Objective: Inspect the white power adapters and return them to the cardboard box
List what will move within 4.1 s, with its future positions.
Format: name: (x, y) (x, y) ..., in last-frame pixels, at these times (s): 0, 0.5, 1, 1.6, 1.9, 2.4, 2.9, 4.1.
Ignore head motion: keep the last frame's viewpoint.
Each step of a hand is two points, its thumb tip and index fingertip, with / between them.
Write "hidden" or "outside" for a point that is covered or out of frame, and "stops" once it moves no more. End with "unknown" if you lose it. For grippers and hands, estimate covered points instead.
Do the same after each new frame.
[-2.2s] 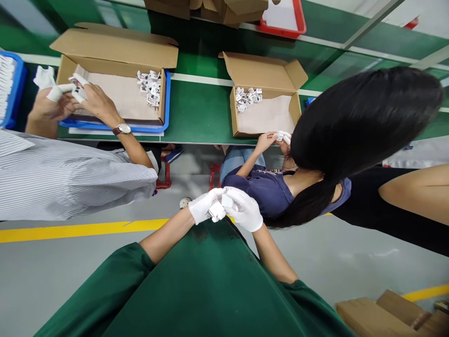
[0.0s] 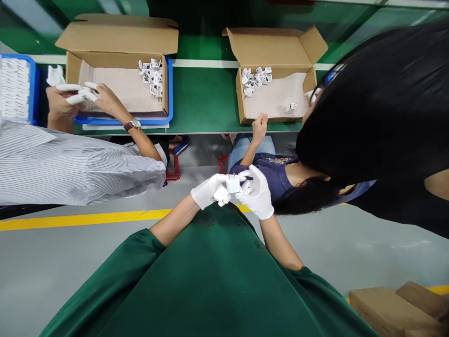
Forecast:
white power adapters: (222, 195) (214, 182) (212, 183) (213, 182) (215, 180) (213, 180) (206, 183) (200, 187)
white power adapter: (234, 184) (239, 183) (237, 183) (231, 181) (228, 182) (226, 183) (216, 186) (209, 190)
left hand: (233, 178)/(244, 182) (218, 169)/(227, 172) (226, 191)/(220, 179) (228, 189)/(223, 177) (228, 190)/(223, 174) (224, 188)/(222, 171) (214, 189)/(212, 176) (213, 190)/(206, 185)
right hand: (240, 192)/(251, 167) (244, 176)/(237, 166) (230, 192)/(244, 159) (221, 190)/(233, 158) (219, 189)/(225, 163) (220, 194)/(221, 164) (208, 196)/(216, 169) (201, 199)/(209, 173)

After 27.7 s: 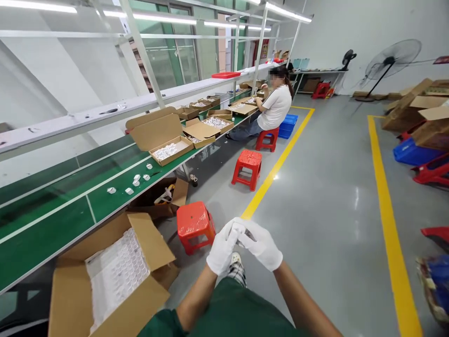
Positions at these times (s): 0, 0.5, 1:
white power adapter: (239, 228) (262, 139) hidden
left hand: (237, 226)/(243, 223) (262, 136)/(262, 143) (235, 113)/(235, 117)
right hand: (237, 234)/(232, 222) (262, 143)/(259, 140) (238, 114)/(235, 116)

